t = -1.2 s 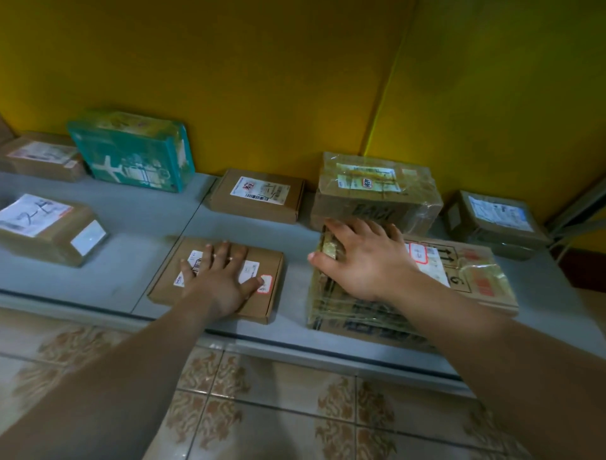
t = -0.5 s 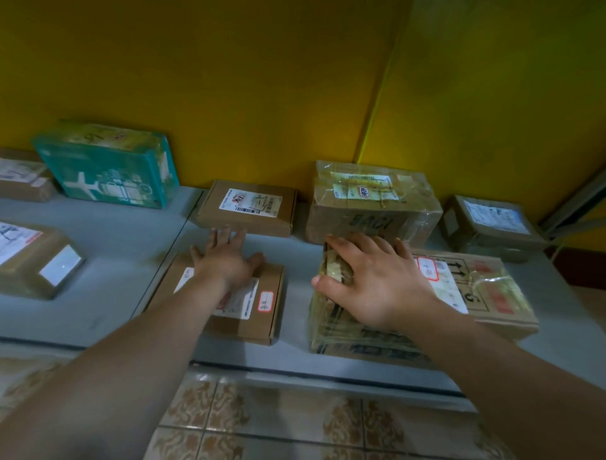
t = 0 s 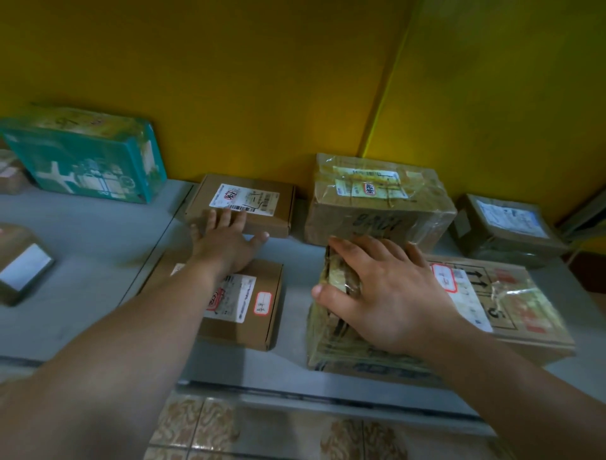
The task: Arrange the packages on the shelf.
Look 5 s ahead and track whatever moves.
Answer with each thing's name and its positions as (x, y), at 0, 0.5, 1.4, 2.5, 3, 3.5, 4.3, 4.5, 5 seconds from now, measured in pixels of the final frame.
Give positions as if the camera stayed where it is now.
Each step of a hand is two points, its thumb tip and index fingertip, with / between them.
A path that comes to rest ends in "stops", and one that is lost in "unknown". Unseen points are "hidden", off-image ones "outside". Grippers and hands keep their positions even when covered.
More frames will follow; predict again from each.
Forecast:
small brown box with white label marked 2-1: (19, 263) (19, 263) (19, 263) (30, 276) (34, 290) (40, 284) stops
left hand: (265, 229)/(241, 205) (242, 253)/(219, 229) outside outside outside outside outside outside outside
right hand: (318, 280)/(330, 227) (314, 277)/(328, 230) outside outside outside (34, 155)/(47, 115) outside outside outside

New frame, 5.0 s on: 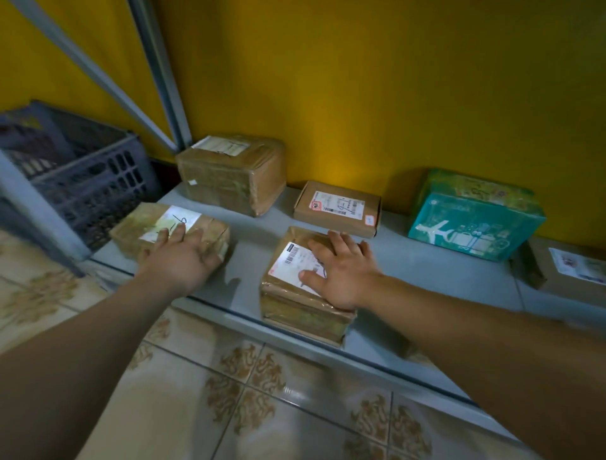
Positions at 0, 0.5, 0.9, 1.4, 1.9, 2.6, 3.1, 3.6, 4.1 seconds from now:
tape-wrapped brown parcel with label marked 6: (170, 234) (171, 235) (169, 236) (168, 242) (167, 243) (174, 249) (178, 248) (181, 251) (191, 253)
left hand: (220, 252)/(197, 223) (219, 247)/(201, 225) (223, 245)/(204, 221) (226, 232)/(208, 211) (227, 228)/(209, 215) (215, 218)/(198, 201) (216, 216)/(201, 200) (187, 214)/(165, 196) (192, 211)/(172, 196)
right hand: (300, 271)/(309, 238) (284, 269)/(295, 231) (280, 271)/(289, 233) (311, 209)/(326, 191) (304, 216)/(308, 194) (218, 164)/(230, 140) (231, 178)/(229, 153) (237, 178)/(233, 154) (228, 178)/(233, 152)

